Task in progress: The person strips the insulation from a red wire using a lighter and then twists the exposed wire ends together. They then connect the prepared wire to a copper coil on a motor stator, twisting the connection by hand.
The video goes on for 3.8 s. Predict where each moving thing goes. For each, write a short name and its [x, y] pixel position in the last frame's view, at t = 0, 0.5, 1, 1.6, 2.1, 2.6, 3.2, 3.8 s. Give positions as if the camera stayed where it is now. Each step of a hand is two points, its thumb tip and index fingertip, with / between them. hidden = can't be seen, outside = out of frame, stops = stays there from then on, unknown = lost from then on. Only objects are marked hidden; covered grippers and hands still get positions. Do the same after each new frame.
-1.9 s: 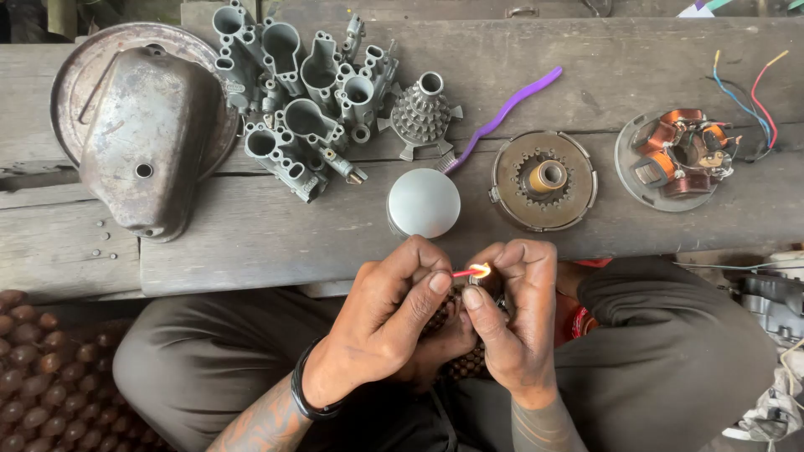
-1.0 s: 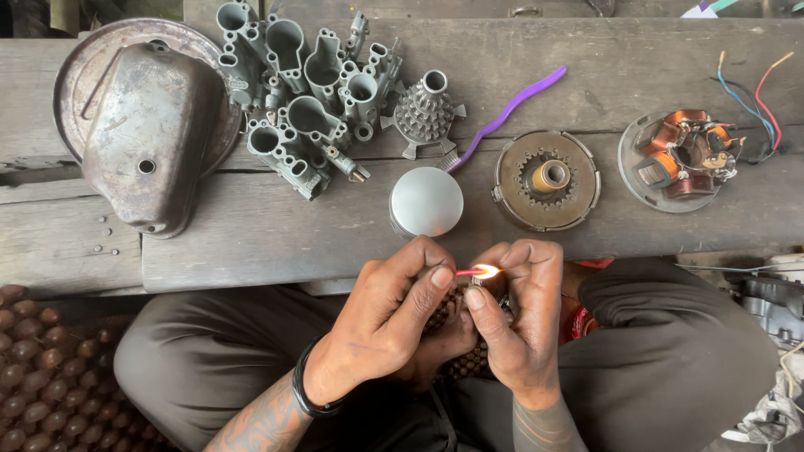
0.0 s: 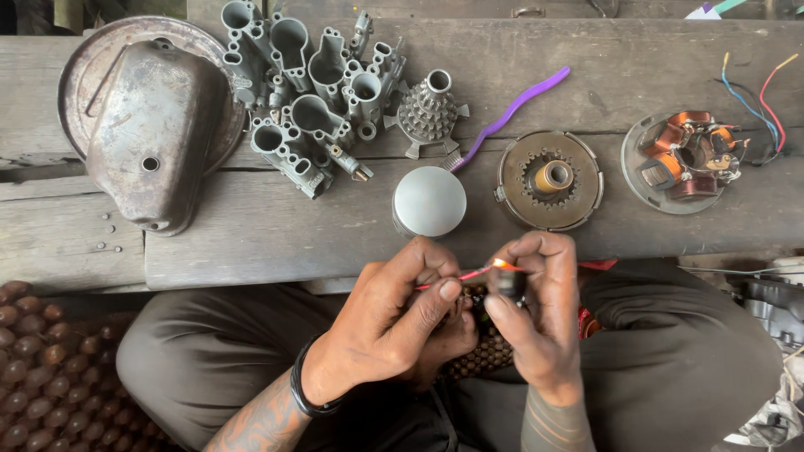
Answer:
short red wire: [460, 279] [481, 325] [483, 328] [488, 299] [451, 285] [476, 286] [484, 287] [445, 271]
black lighter: [510, 286] [573, 347] [563, 353] [531, 326] [620, 292] [570, 322] [555, 315] [676, 303]
left hand: [452, 290]/[453, 287] [473, 335]/[469, 333] [471, 335]/[470, 331] [474, 311]/[477, 306] [454, 292]/[451, 300] [461, 285]/[465, 301] [468, 286]/[471, 297] [435, 273]/[440, 292]
right hand: [497, 307]/[517, 248] [511, 349]/[521, 304] [500, 334]/[507, 317] [493, 304]/[507, 295] [581, 274]/[582, 268] [504, 308]/[509, 276] [492, 300]/[498, 284] [635, 268]/[648, 264]

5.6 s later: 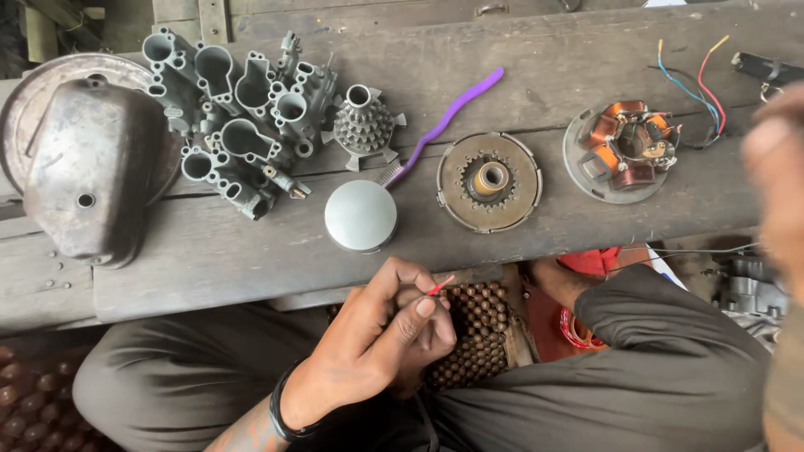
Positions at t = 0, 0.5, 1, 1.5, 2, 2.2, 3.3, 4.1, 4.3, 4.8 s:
short red wire: [436, 290] [436, 315] [437, 332] [424, 314] [413, 292] [417, 295] [414, 287] [446, 278] [457, 277] [438, 302]
left hand: [429, 306]/[435, 294] [425, 331]/[435, 317] [428, 344]/[438, 337] [413, 327]/[424, 320] [399, 302]/[416, 309] [407, 309]/[421, 313] [400, 295]/[413, 304] [406, 327]/[408, 286] [397, 329]/[387, 281] [395, 330]/[396, 316]
right hand: [766, 137]/[757, 126] [459, 311]/[454, 300] [455, 321]/[449, 323] [498, 280]/[504, 289] [483, 297]/[482, 294] [476, 296]/[470, 287] [461, 294]/[448, 260] [490, 277]/[491, 267] [504, 279]/[503, 266] [486, 296]/[484, 277]

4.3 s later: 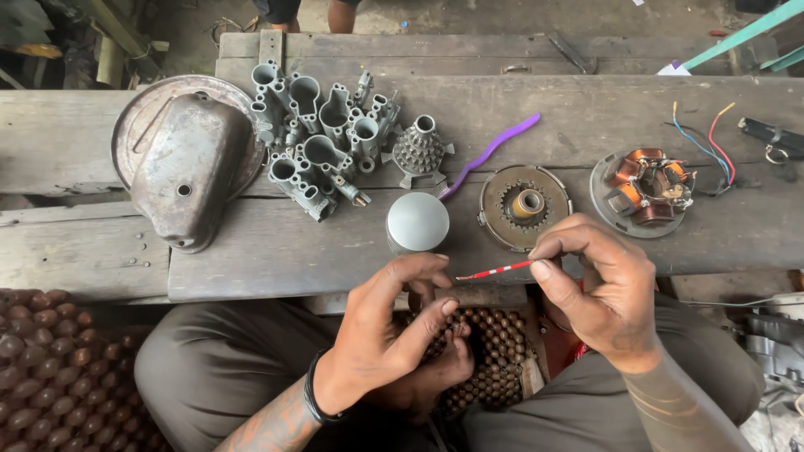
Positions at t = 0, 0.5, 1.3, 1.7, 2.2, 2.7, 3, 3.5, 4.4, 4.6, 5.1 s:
short red wire: [499, 270] [485, 286] [469, 305] [468, 300] [477, 294] [473, 300] [474, 301] [471, 300] [508, 293] [502, 294] [496, 297]
left hand: [447, 308]/[443, 263] [447, 305]/[451, 291] [459, 319]/[457, 304] [458, 322]/[448, 295] [455, 315]/[445, 265] [448, 309]/[449, 294] [449, 310]/[450, 298] [453, 312]/[455, 301] [463, 311]/[465, 301] [477, 322]/[474, 301] [466, 308]/[467, 304]
right hand: [541, 273]/[541, 261] [525, 287]/[524, 269] [473, 304]/[473, 299] [473, 297]/[476, 294] [481, 303]/[485, 290] [481, 309]/[480, 296] [478, 309]/[479, 295] [477, 304]/[480, 295] [500, 311]/[508, 294] [494, 312]/[496, 295] [524, 305]/[523, 291]

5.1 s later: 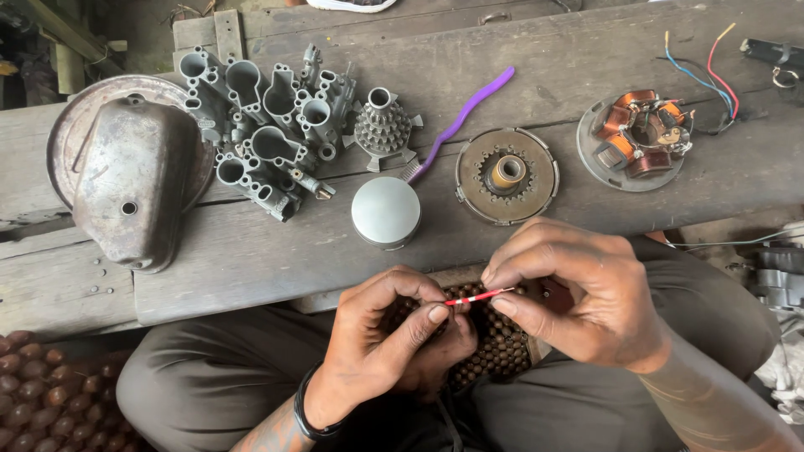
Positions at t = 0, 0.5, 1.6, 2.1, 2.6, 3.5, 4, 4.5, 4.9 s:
short red wire: [472, 299] [461, 291] [407, 305] [416, 308] [435, 311] [431, 297] [432, 297] [413, 276] [421, 281]
left hand: [441, 313]/[442, 308] [430, 328]/[427, 283] [426, 319]/[432, 310] [438, 321]/[444, 310] [452, 326]/[462, 313] [441, 311]/[449, 304] [434, 303]/[442, 303] [413, 282]/[432, 276] [423, 289]/[438, 279]
right hand: [503, 305]/[500, 291] [506, 297]/[511, 291] [478, 316]/[463, 308] [470, 321]/[466, 315] [477, 328]/[474, 319] [469, 327]/[465, 321] [466, 327]/[463, 319] [500, 299]/[471, 299] [445, 310]/[453, 283]

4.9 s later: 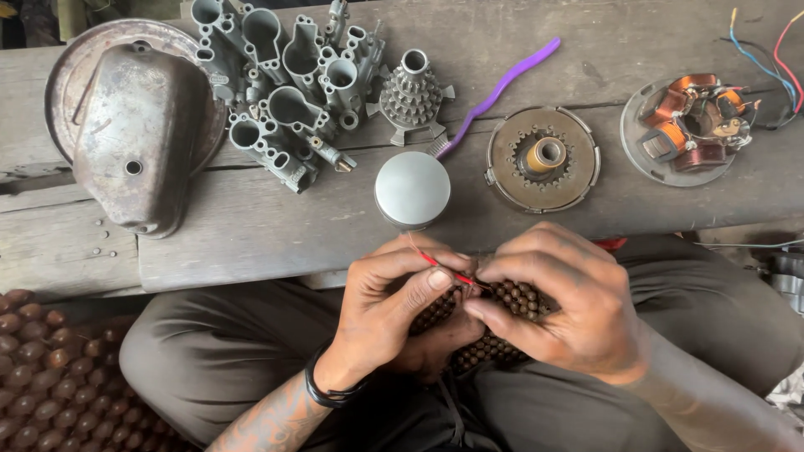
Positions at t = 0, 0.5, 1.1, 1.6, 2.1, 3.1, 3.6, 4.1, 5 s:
short red wire: [446, 269] [444, 271] [468, 276] [488, 280] [501, 322] [539, 329] hidden hidden hidden
left hand: [447, 278]/[464, 268] [457, 286]/[458, 252] [457, 296]/[452, 283] [473, 310]/[447, 271] [485, 330]/[483, 317] [530, 325]/[516, 326] [583, 359]/[617, 337] [578, 373]/[596, 361] [523, 352]/[519, 359]
right hand: [471, 302]/[483, 274] [472, 286]/[475, 279] [463, 293]/[467, 283] [495, 295]/[498, 291] [511, 331]/[517, 326] [532, 344]/[536, 336] [592, 358]/[591, 355] [605, 380]/[610, 368] [572, 366]/[580, 363]

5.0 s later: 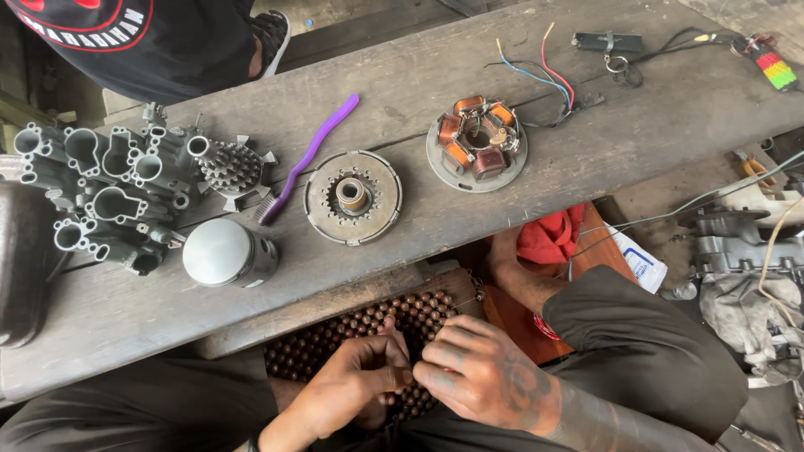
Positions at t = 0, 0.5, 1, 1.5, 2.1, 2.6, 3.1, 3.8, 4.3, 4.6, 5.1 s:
short red wire: hidden [430, 349] [590, 208] [606, 198] [561, 174] [490, 142] [480, 159] [474, 157] [472, 154] [472, 155] hidden
motor stator with copper coils: [477, 144] [477, 144] [477, 144] [462, 147] [473, 202] [462, 194] [467, 196] stops
left hand: [405, 375]/[400, 383] [409, 364]/[416, 349] [455, 168]/[442, 88] [469, 175]/[448, 101] [464, 174]/[462, 158] [458, 170]/[467, 163] [453, 164]/[459, 160] [452, 162]/[459, 157] [452, 161]/[462, 155] [453, 163]/[462, 157] [456, 164]/[458, 162]
right hand: [426, 376]/[423, 371] [441, 356]/[444, 349] [595, 218]/[601, 209] [612, 213]/[614, 206] [569, 188]/[573, 181] [499, 152]/[496, 146] [491, 170]/[487, 161] [493, 166]/[483, 164] [487, 163]/[481, 156] [486, 166]/[481, 154] [483, 164]/[466, 148]

